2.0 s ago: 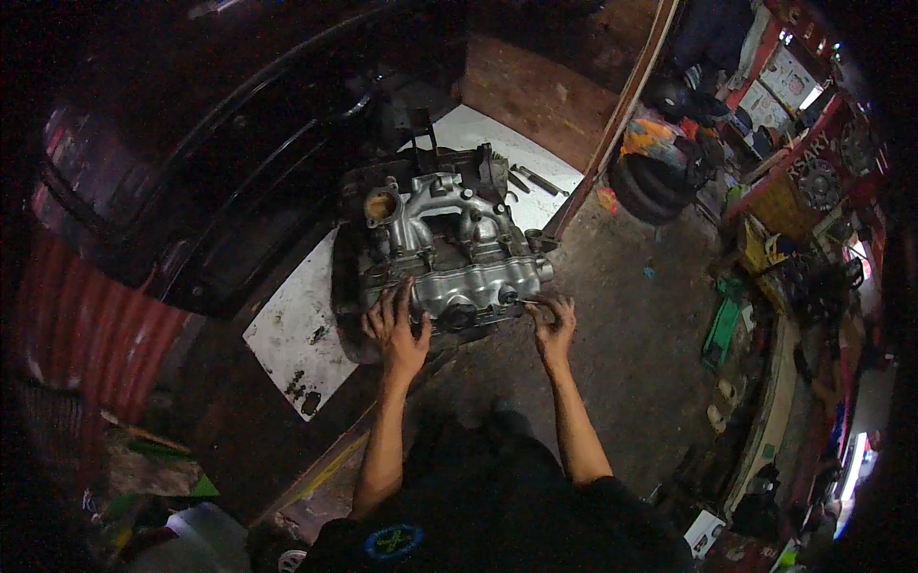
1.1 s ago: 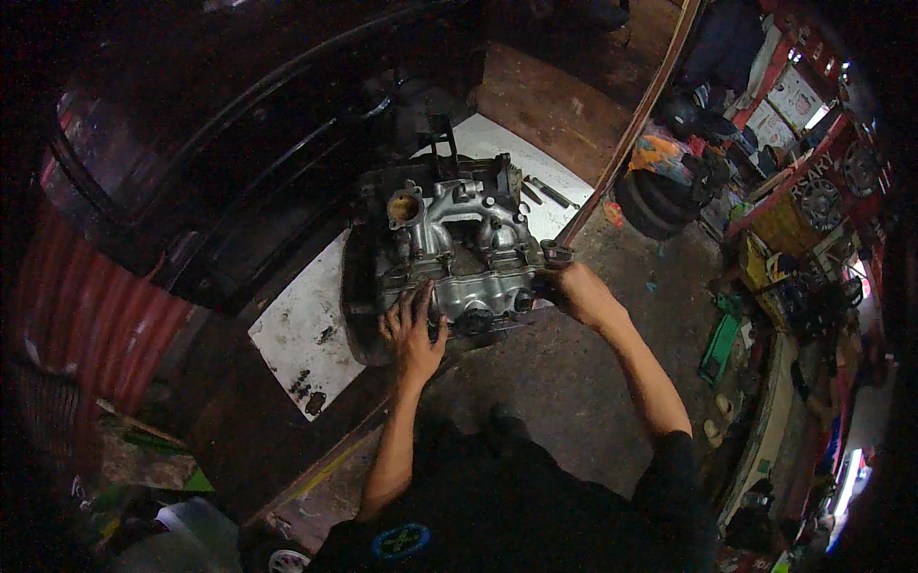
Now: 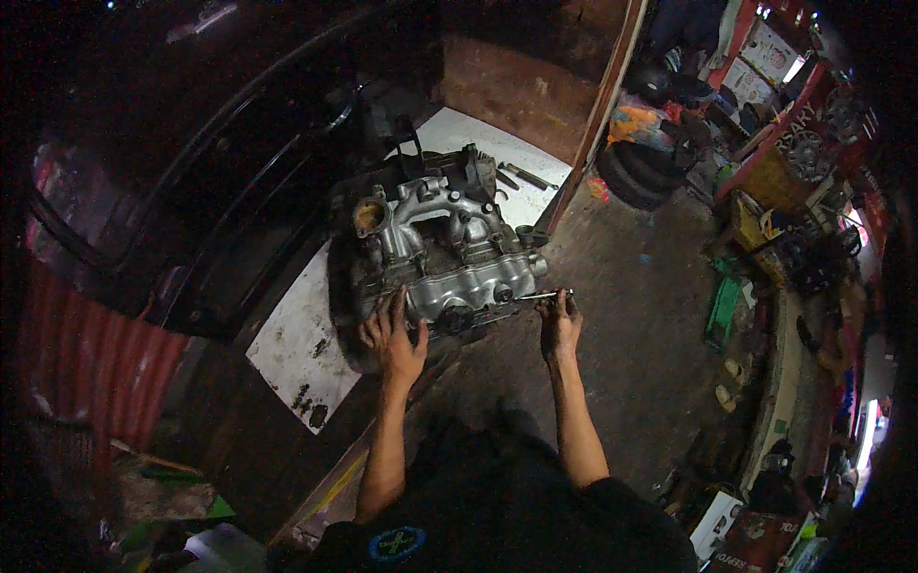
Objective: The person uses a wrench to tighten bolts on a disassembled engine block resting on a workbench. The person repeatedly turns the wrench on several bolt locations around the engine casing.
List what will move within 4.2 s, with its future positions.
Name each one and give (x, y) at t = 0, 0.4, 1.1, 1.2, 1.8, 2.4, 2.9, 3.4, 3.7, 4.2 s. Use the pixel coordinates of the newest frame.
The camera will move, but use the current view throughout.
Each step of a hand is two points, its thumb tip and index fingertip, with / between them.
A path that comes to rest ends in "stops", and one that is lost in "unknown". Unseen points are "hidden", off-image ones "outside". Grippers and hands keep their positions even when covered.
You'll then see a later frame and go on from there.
metal T-handle socket wrench: (542, 295) (542, 294) (545, 288) (545, 289) (538, 289) (491, 303) (547, 293) (541, 292) (539, 291) (485, 312)
right hand: (563, 291)/(555, 292) (562, 289)/(552, 290) (563, 281)/(557, 283) (560, 282)/(555, 282) (542, 285)/(541, 283) (498, 314)/(496, 293) (549, 293)/(551, 287) (545, 292)/(553, 286) (538, 292)/(548, 282) (495, 322)/(480, 296)

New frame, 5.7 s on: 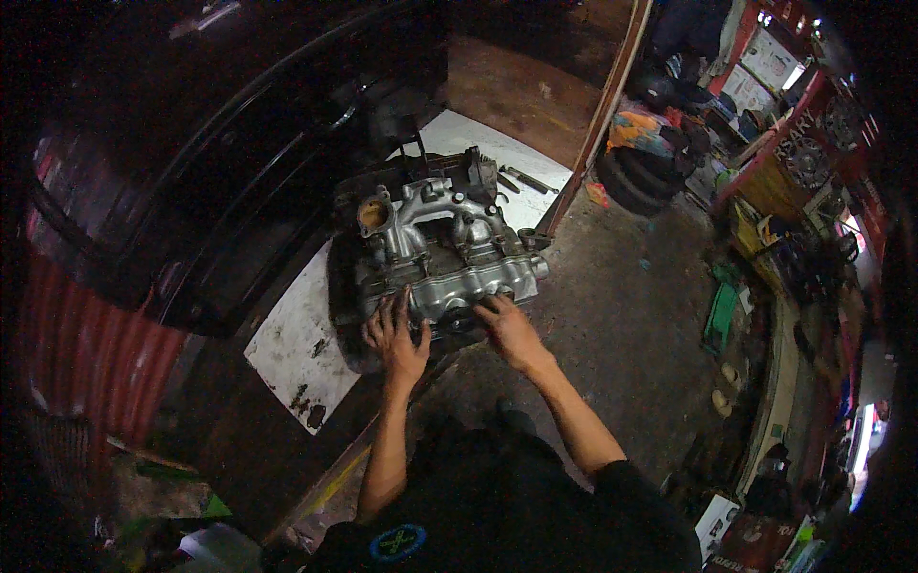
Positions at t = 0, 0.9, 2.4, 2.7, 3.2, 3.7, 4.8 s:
metal T-handle socket wrench: (485, 315) (546, 287) (547, 291) (540, 282) (540, 277) (536, 275) (552, 281)
right hand: (491, 320)/(480, 300) (554, 286)/(552, 279) (542, 291)/(570, 283) (533, 284)/(553, 268) (531, 280)/(548, 266) (528, 281)/(542, 265) (546, 285)/(550, 279)

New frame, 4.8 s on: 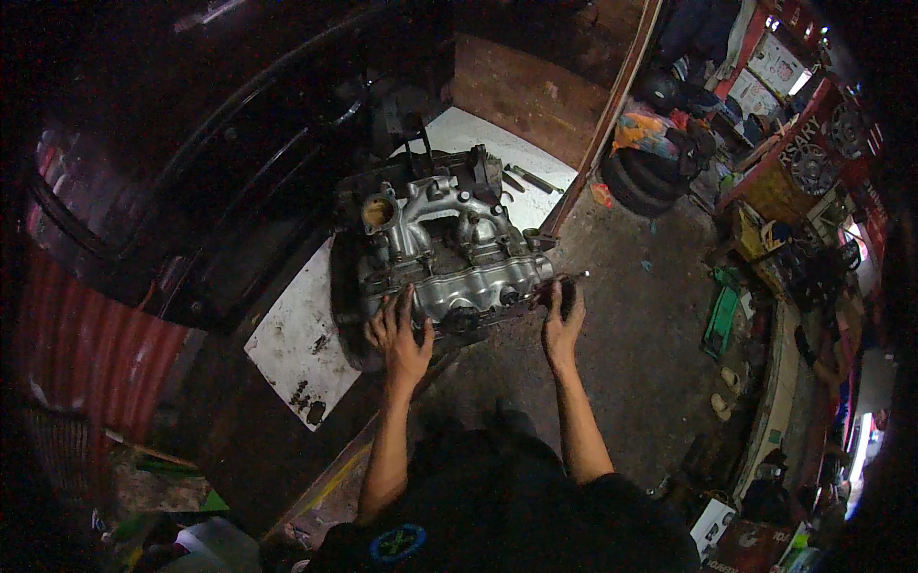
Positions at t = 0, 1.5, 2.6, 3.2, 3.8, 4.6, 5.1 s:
metal T-handle socket wrench: (558, 282) (522, 296) (545, 303) (543, 295) (546, 297) stops
right hand: (552, 287)/(556, 280) (516, 305)/(514, 297) (552, 299)/(545, 296) (539, 296)/(544, 286) (534, 304)/(538, 291) (548, 301)/(541, 300) (550, 299)/(546, 296)

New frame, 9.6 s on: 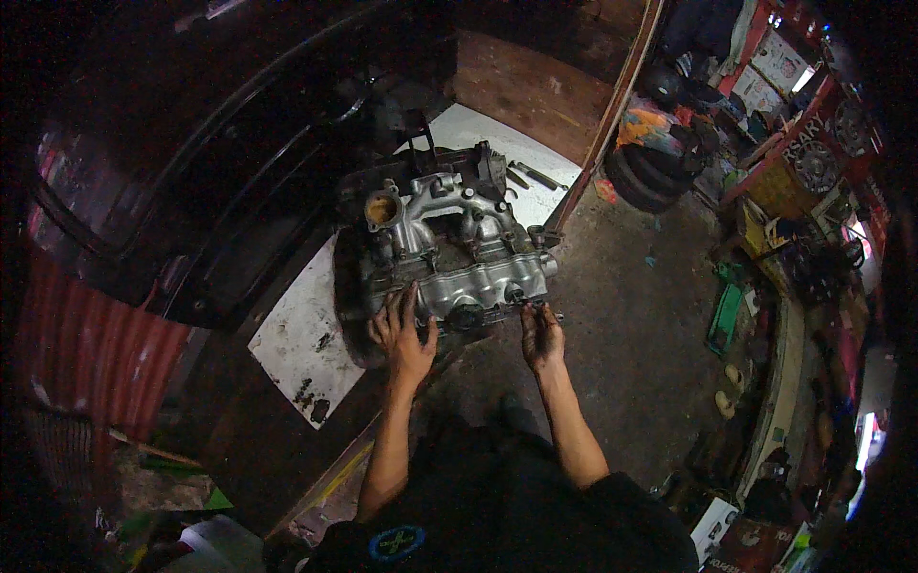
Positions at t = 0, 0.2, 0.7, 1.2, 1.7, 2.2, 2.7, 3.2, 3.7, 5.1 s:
metal T-handle socket wrench: (538, 308) (537, 308) (548, 303) (556, 312) (543, 302) (551, 296) (504, 297) (552, 278) (546, 302) (551, 303)
right hand: (546, 305)/(535, 302) (545, 307)/(535, 305) (544, 303)/(540, 298) (544, 315)/(542, 310) (549, 300)/(539, 298) (545, 294)/(542, 293) (510, 308)/(505, 295) (536, 298)/(534, 288) (551, 299)/(543, 298) (557, 301)/(551, 300)

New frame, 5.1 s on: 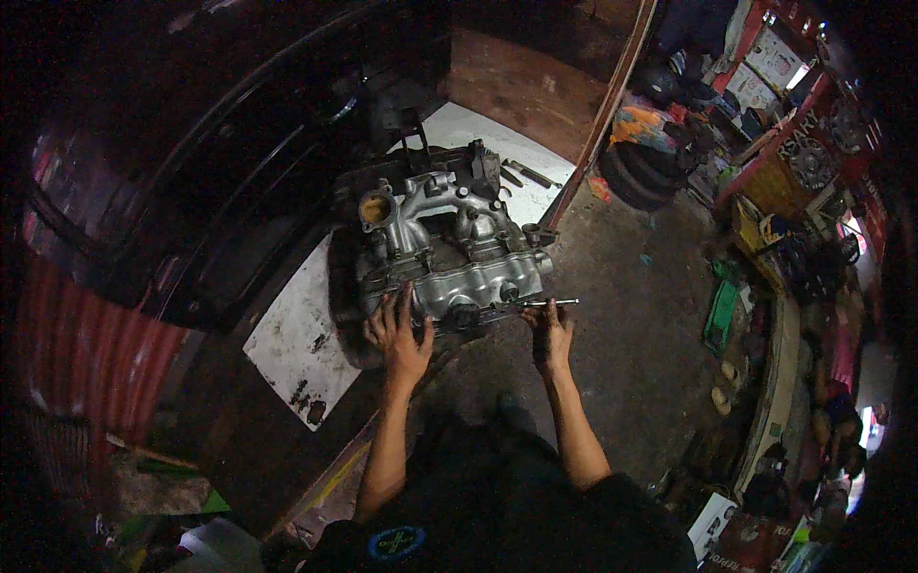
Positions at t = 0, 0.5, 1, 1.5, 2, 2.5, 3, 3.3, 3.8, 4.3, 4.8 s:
metal T-handle socket wrench: (548, 302) (535, 303) (537, 302) (467, 317) (545, 298) (544, 296) (492, 316) (556, 299) (542, 301) (530, 306) (531, 308)
right hand: (554, 300)/(548, 298) (543, 301)/(532, 297) (544, 297)/(534, 294) (478, 320)/(475, 300) (550, 296)/(541, 295) (546, 293)/(544, 289) (500, 316)/(499, 303) (554, 298)/(560, 293) (551, 295)/(540, 295) (543, 304)/(533, 306) (544, 307)/(533, 303)

